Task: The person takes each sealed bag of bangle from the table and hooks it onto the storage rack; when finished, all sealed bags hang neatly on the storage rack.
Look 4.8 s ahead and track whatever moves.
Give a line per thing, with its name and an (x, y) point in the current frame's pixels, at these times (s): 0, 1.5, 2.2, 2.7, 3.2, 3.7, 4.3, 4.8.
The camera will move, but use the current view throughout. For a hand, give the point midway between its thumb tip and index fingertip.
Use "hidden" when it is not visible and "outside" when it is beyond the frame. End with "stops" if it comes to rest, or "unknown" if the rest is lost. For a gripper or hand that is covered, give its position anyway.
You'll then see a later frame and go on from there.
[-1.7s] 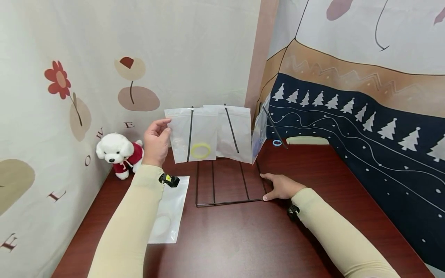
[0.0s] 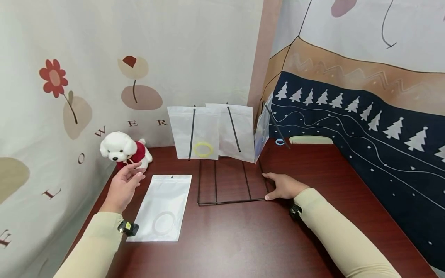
left hand: (134, 168) (143, 195) (145, 196) (146, 195) (145, 193) (145, 191) (143, 189) (140, 183)

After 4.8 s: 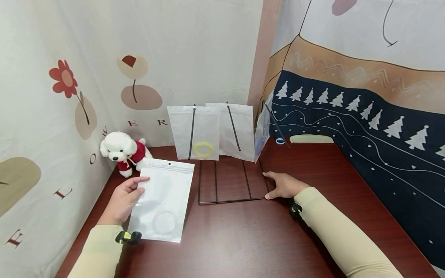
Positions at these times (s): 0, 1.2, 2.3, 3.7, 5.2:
white sealed bag with white bangle: (163, 200) (166, 192) (171, 190) (179, 184) (188, 172)
left hand: (140, 183) (143, 176) (146, 176) (154, 171) (162, 160)

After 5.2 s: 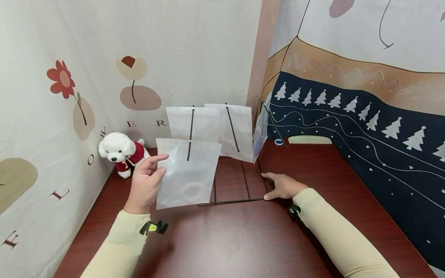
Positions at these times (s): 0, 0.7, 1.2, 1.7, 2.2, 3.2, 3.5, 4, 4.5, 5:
white sealed bag with white bangle: (186, 173) (190, 164) (191, 160) (192, 156) (193, 151) (193, 144) (192, 141) (192, 137) stops
left hand: (160, 161) (163, 154) (165, 149) (167, 145) (168, 140) (169, 132) (168, 130) (166, 132) (160, 134) (157, 136)

